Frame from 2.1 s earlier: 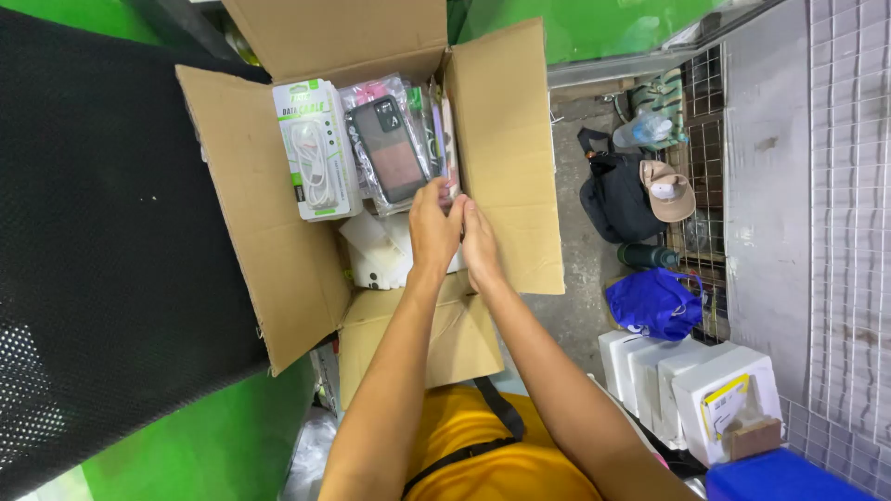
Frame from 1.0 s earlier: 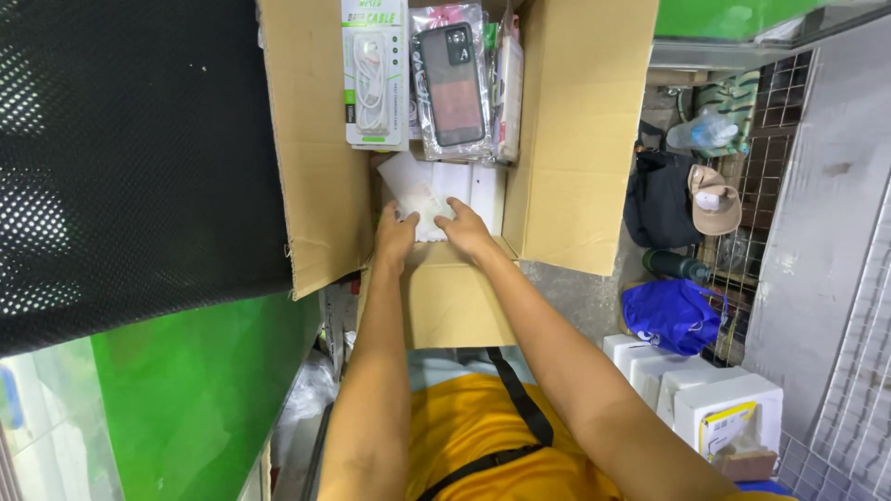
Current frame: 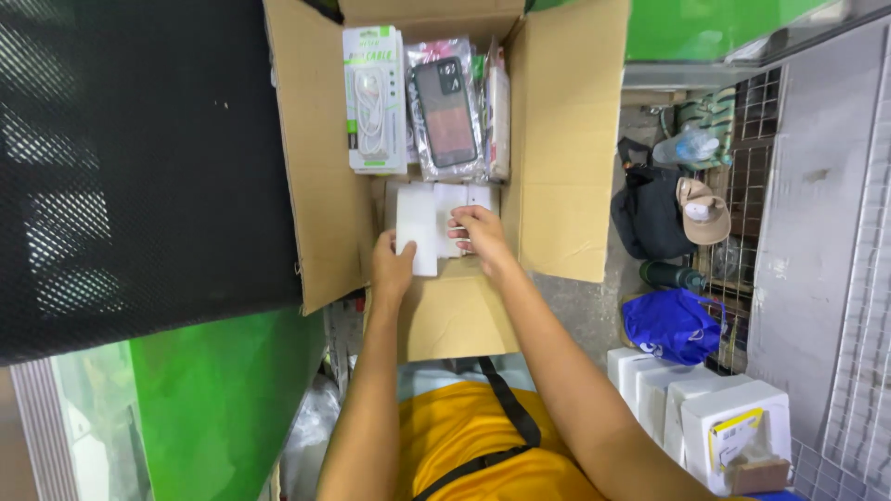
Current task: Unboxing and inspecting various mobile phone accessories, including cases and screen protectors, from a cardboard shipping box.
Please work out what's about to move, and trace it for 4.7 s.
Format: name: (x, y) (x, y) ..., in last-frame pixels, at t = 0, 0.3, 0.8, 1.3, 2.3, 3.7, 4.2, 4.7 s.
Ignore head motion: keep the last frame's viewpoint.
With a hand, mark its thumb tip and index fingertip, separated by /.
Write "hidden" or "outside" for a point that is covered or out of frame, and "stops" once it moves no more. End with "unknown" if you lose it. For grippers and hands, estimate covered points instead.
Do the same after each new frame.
translucent phone case with dark green rim: (444, 113) (444, 113) (459, 114) (465, 162) (501, 258) (499, 290) (484, 290) (482, 301)
white foam insert sheet: (416, 230) (428, 225) (429, 201) (429, 196) (486, 269) (508, 306) (492, 305) (491, 317)
left hand: (413, 242)/(400, 233) (420, 239)/(411, 227) (420, 218)/(410, 205) (409, 206)/(414, 197) (468, 282)/(444, 243) (467, 269)/(475, 244) (461, 265)/(442, 241) (478, 265)/(458, 252)
right hand: (458, 214)/(454, 214) (468, 173)/(466, 180) (470, 162)/(468, 172) (478, 197)/(477, 202) (499, 303)/(490, 292) (511, 319)/(495, 302) stops

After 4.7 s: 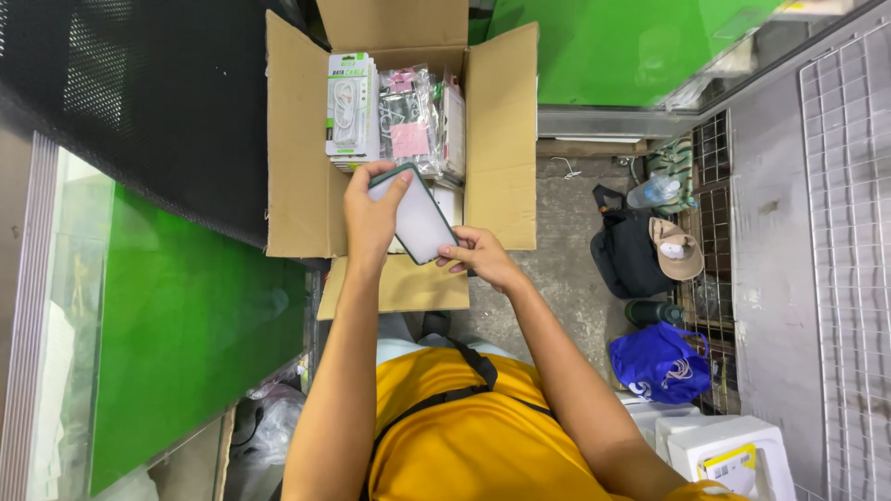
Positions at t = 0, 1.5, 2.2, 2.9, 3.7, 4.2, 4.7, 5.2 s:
translucent phone case with dark green rim: (415, 214) (376, 198) (372, 202) (396, 214) (415, 246) (418, 246) (415, 250) (406, 236)
white foam insert sheet: (416, 216) (380, 198) (374, 199) (398, 205) (416, 232) (418, 236) (415, 239) (406, 228)
clear plastic sleeve with pink label: (406, 121) (406, 121) (401, 116) (392, 186) (418, 218) (419, 222) (411, 220) (398, 221)
left hand: (406, 174)/(393, 167) (369, 214)/(362, 213) (363, 207)/(362, 201) (374, 197)/(387, 210) (394, 234)/(405, 245) (392, 232)/(409, 241) (398, 243)/(400, 257) (386, 239)/(391, 247)
right hand: (441, 248)/(436, 243) (423, 180)/(420, 161) (408, 161)/(408, 157) (413, 192)/(417, 187) (434, 243)/(438, 236) (438, 244)/(444, 241) stops

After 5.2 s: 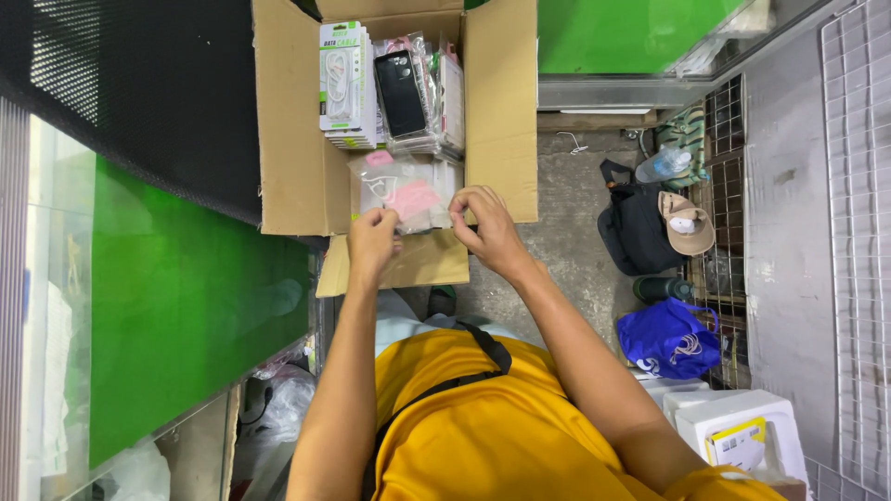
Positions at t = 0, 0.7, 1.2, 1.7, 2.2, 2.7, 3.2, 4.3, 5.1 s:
translucent phone case with dark green rim: (415, 209) (420, 189) (401, 180) (409, 164) (414, 175) (407, 184) (401, 186) (395, 179) (402, 182)
white foam insert sheet: (415, 200) (420, 179) (402, 176) (410, 164) (417, 176) (410, 185) (403, 187) stops
clear plastic sleeve with pink label: (406, 193) (418, 158) (438, 176) (446, 162) (445, 158) (440, 159) (434, 158) (425, 151) (434, 151)
left hand: (394, 213)/(400, 221) (395, 178)/(406, 185) (405, 182)/(386, 189) (392, 181)/(380, 146) (400, 194)/(394, 159) (397, 200)/(393, 166) (385, 190)/(384, 162) (374, 172)/(368, 148) (375, 187)/(362, 168)
right hand: (453, 219)/(458, 212) (444, 227)/(443, 210) (460, 204)/(465, 199) (444, 191)/(450, 190) (436, 183)/(444, 182) (437, 177)/(442, 178) (435, 181)/(436, 183) (432, 175)/(433, 174) (435, 184)/(433, 183)

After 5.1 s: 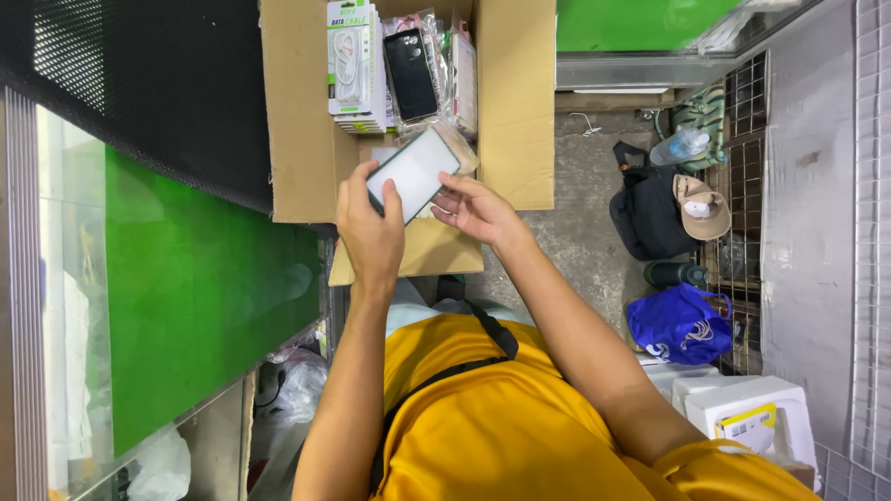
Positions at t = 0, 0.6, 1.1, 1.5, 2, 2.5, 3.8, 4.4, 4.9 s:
translucent phone case with dark green rim: (414, 175) (418, 174) (447, 169) (434, 149) (430, 129) (448, 139) (444, 146) (442, 153) (445, 161)
white foam insert sheet: (414, 175) (418, 174) (447, 169) (434, 149) (430, 129) (448, 139) (444, 145) (442, 153) (445, 161)
clear plastic sleeve with pink label: (445, 143) (445, 134) (458, 123) (439, 122) (433, 126) (444, 139) (443, 140) (439, 143) (443, 151)
left hand: (387, 182)/(373, 162) (394, 180)/(378, 159) (425, 214)/(417, 170) (419, 202)/(399, 139) (415, 188)/(396, 156) (403, 212)/(413, 170) (418, 177)/(408, 182) (444, 186)/(410, 158) (449, 188)/(420, 156)
right hand: (446, 177)/(444, 176) (438, 180)/(437, 179) (476, 155)/(462, 154) (455, 163)/(448, 163) (442, 174)/(436, 173) (472, 172)/(463, 168) (455, 188)/(453, 182) (464, 195)/(460, 188) (468, 202)/(463, 193)

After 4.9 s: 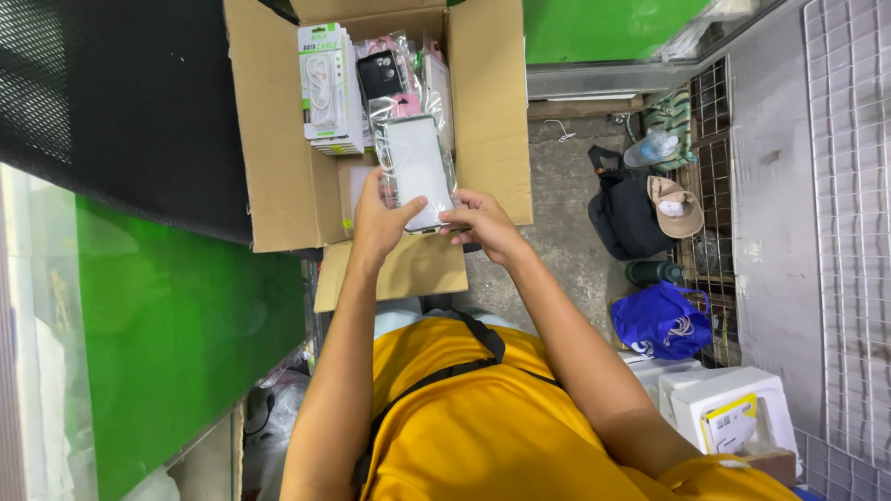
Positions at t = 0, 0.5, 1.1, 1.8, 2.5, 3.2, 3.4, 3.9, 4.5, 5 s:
translucent phone case with dark green rim: (418, 173) (427, 142) (418, 93) (434, 71) stops
white foam insert sheet: (418, 173) (423, 137) (418, 83) hidden hidden hidden hidden hidden hidden hidden
clear plastic sleeve with pink label: (415, 163) (424, 131) (418, 85) (433, 65) stops
glossy black phone case: (380, 77) (380, 77) (380, 77) (380, 77) (373, 85) (370, 83) (371, 87) (375, 94) (388, 135) (391, 154)
left hand: (423, 199)/(392, 168) (405, 173)/(403, 170) (413, 127)/(404, 120) (433, 117)/(426, 99) (372, 138)/(365, 127) (380, 135)/(376, 134) (383, 142)/(376, 141) (371, 139)/(366, 139) (365, 198)/(361, 194) (384, 190)/(356, 181)
right hand: (443, 213)/(437, 203) (445, 170)/(440, 168) (430, 134)/(426, 127) (433, 110)/(440, 108) (394, 128)/(407, 114) (392, 121)/(405, 113) (395, 120)/(405, 114) (401, 125)/(406, 126) (409, 173)/(414, 171) (411, 190)/(416, 188)

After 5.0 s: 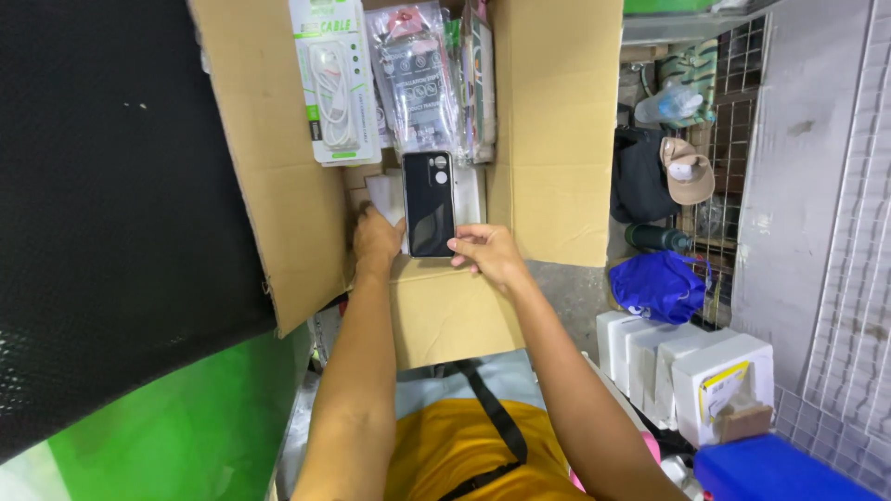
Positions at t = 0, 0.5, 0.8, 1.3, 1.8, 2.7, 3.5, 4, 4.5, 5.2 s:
glossy black phone case: (429, 205) (440, 212) (455, 228) (465, 264) (491, 246) (494, 267) (492, 249) (499, 245) (485, 258) (491, 273)
white foam insert sheet: (386, 203) (393, 215) (394, 239) (414, 259) (427, 260) (495, 256) (491, 239) (492, 235) (479, 245) (481, 258)
left hand: (405, 221)/(369, 207) (389, 227)/(379, 222) (389, 247)/(376, 240) (392, 279)/(359, 255) (405, 304)/(379, 285) (470, 308)/(456, 285) (498, 317)/(513, 291) (469, 302)/(436, 264) (465, 302)/(451, 271) (502, 291)/(475, 274)
right hand: (451, 243)/(454, 235) (458, 250)/(460, 244) (475, 265)/(475, 257) (488, 297)/(485, 287) (502, 287)/(497, 279) (511, 283)/(507, 277) (515, 280)/(503, 273) (524, 289)/(507, 275) (531, 290)/(508, 286) (501, 326)/(507, 311)

